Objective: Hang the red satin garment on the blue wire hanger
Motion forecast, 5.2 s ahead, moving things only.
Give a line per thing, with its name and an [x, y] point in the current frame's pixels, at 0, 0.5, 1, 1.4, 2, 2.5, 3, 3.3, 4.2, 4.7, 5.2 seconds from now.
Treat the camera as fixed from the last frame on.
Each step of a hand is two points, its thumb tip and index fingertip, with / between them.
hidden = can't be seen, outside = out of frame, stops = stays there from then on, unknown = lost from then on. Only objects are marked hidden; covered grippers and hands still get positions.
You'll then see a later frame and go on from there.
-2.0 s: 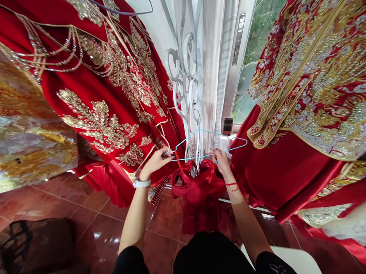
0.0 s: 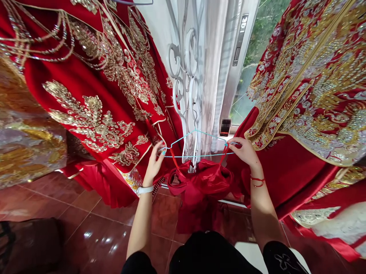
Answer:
red satin garment: [198, 190] [199, 193] [201, 199] [199, 188] [196, 192] [195, 192] [195, 195] [193, 194] [196, 194] [198, 190] [199, 188]
left hand: [162, 152]/[164, 147] [180, 176]/[183, 172] [180, 179]/[181, 179] [169, 184]/[173, 179] [168, 193]/[166, 192] [161, 180]/[158, 180] [158, 170]/[161, 169] [153, 165]/[151, 159] [170, 158]/[168, 155] [172, 157]/[168, 154] [174, 157]/[171, 155]
right hand: [228, 144]/[225, 145] [227, 146]/[224, 148] [230, 146]/[226, 148] [229, 145]/[223, 143] [203, 164]/[195, 154] [205, 166]/[196, 155] [205, 166]/[196, 155] [204, 165]/[196, 156] [205, 167]/[197, 157] [226, 164]/[226, 159] [239, 160]/[238, 161]

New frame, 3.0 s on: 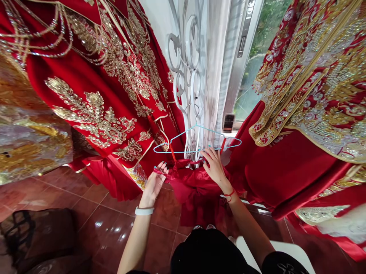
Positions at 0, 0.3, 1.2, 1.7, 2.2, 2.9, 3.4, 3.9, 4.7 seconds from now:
red satin garment: [197, 190] [195, 190] [198, 189] [200, 186] [201, 184] [202, 183] [203, 180] [203, 181] [199, 178]
left hand: [160, 166]/[163, 165] [154, 161]/[153, 155] [171, 154]/[170, 151] [174, 153]/[170, 150] [175, 153]/[173, 151] stops
right hand: [206, 162]/[198, 152] [206, 161]/[198, 152] [207, 163]/[199, 154] [228, 160]/[228, 156] [242, 156]/[240, 157] [247, 151]/[250, 148] [244, 136]/[245, 132] [230, 133]/[228, 133] [216, 141]/[212, 132]

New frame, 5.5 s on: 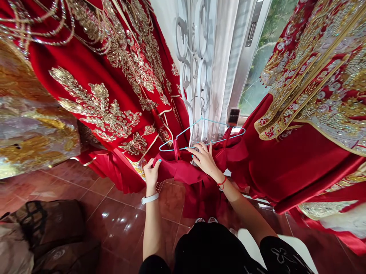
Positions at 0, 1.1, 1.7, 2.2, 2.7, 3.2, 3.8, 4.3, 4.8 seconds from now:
red satin garment: [204, 177] [203, 179] [203, 178] [204, 174] [210, 173] [208, 170] [209, 169] [206, 169] [198, 168]
left hand: [161, 159]/[159, 164] [161, 145]/[162, 151] [183, 149]/[180, 141] [181, 144]/[178, 142] [182, 143]/[177, 140] [232, 146]/[229, 136] [232, 138]/[231, 142] [230, 142]/[229, 142] [220, 144]/[224, 147]
right hand: [194, 155]/[185, 150] [177, 152]/[177, 155] [185, 152]/[182, 157] [240, 137]/[242, 131] [250, 123]/[240, 122] [245, 128]/[238, 126] [244, 125]/[236, 124] [229, 132]/[223, 127] [224, 133]/[222, 129]

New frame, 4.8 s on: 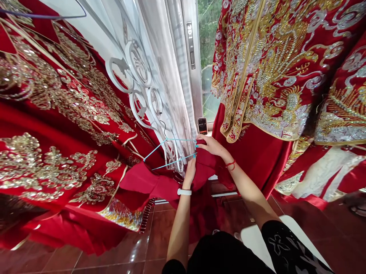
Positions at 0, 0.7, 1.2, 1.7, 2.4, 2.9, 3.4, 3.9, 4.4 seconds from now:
red satin garment: [183, 186] [186, 186] [188, 186] [187, 187] [187, 189] stops
left hand: [197, 156]/[201, 157] [197, 170]/[195, 163] [185, 200]/[187, 191] [119, 258]/[120, 250] [146, 174]/[144, 164] [141, 172]/[138, 166] [145, 170]/[140, 165] [137, 167]/[136, 168] [123, 182]/[129, 177]
right hand: [197, 146]/[194, 142] [198, 149]/[194, 143] [212, 166]/[214, 153] [230, 204]/[222, 198] [201, 143]/[197, 136] [206, 138]/[203, 134] [207, 139]/[206, 136] [209, 138]/[205, 133] [209, 138]/[203, 136]

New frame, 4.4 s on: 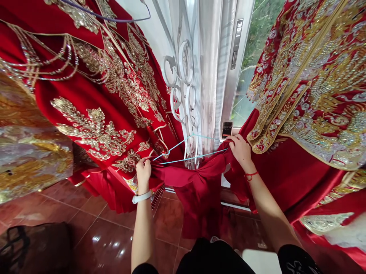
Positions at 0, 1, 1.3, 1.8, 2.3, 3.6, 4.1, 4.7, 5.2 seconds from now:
red satin garment: [200, 186] [197, 195] [197, 195] [201, 202] [203, 202] [201, 202] [201, 203] [196, 201] [197, 202]
blue wire hanger: [192, 149] [185, 148] [187, 150] [196, 144] [196, 144] [196, 144] [196, 145] [197, 151] [197, 152]
left hand: [148, 161]/[152, 159] [158, 175]/[159, 171] [160, 178]/[161, 174] [161, 183]/[163, 181] [167, 183]/[164, 188] [154, 189]/[159, 176] [162, 185]/[160, 170] [160, 180]/[159, 175] [162, 166]/[162, 163]
right hand: [232, 142]/[226, 139] [226, 149]/[224, 150] [232, 156]/[230, 158] [232, 161]/[228, 160] [234, 162]/[231, 162] [231, 161]/[228, 161] [213, 162]/[210, 158] [212, 152]/[212, 158] [214, 153]/[216, 160]

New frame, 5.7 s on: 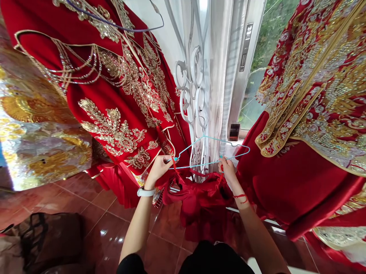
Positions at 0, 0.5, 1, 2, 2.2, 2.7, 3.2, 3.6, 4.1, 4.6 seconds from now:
red satin garment: [201, 201] [205, 201] [210, 199] [215, 197] [214, 196] [212, 192] [208, 190] [206, 192] [205, 197] [203, 198]
left hand: [179, 160]/[174, 166] [181, 163]/[181, 161] [183, 162]/[182, 164] [183, 163]/[181, 166] [182, 164]/[180, 166] [181, 161]/[179, 164] [177, 171]/[168, 161] [176, 198]/[180, 194] [175, 200]/[177, 198] [170, 185]/[172, 188]
right hand: [219, 156]/[221, 163] [221, 155]/[223, 162] [253, 167]/[258, 158] [258, 148]/[278, 131] [250, 145]/[259, 134] [234, 144]/[235, 142] [232, 150]/[230, 144] [227, 151]/[228, 144] [212, 170]/[204, 158] [212, 174]/[205, 163]

